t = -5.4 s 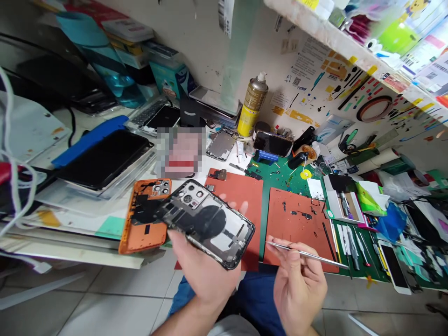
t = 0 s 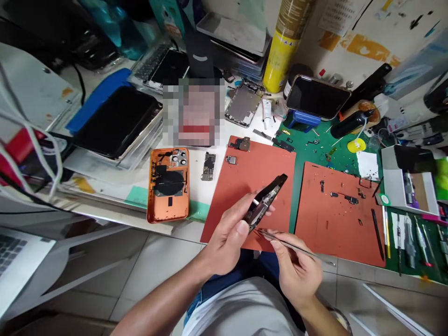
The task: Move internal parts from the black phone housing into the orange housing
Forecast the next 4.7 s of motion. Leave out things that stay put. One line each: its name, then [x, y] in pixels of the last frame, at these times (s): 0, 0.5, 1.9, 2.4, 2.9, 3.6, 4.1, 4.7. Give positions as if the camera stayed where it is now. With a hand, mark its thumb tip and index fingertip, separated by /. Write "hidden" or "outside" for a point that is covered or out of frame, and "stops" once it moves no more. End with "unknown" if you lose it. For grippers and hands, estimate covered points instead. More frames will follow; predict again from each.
black phone housing: [264, 203] [279, 208] stops
left hand: [238, 226]/[264, 194] [258, 242]/[286, 209] [259, 246]/[286, 213] [258, 246]/[285, 211] [256, 246]/[285, 213] [256, 246]/[285, 215] [258, 249]/[285, 215] [253, 250]/[284, 215]

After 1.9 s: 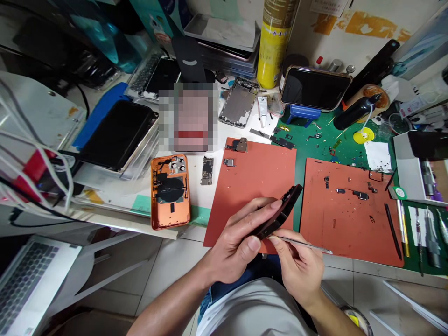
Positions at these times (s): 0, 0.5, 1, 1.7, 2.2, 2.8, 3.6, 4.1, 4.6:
left hand: [254, 253]/[284, 216] [253, 253]/[283, 213] [250, 254]/[283, 216] [250, 253]/[283, 218] [252, 256]/[283, 218] [248, 258]/[282, 218] [248, 257]/[277, 206] [249, 253]/[277, 206] [246, 240]/[270, 205]

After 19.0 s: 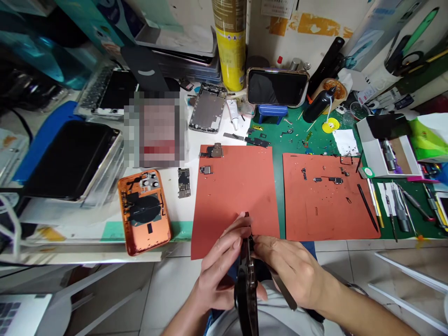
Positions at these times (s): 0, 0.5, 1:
black phone housing: [246, 278] [236, 276] [187, 248]
thin metal pry tool: [277, 278] [291, 273] [299, 235]
left hand: [242, 287]/[240, 247] [255, 293]/[230, 234] [197, 247]/[186, 220]
right hand: [269, 263]/[246, 252] [270, 257]/[257, 246] [294, 231]/[284, 234]

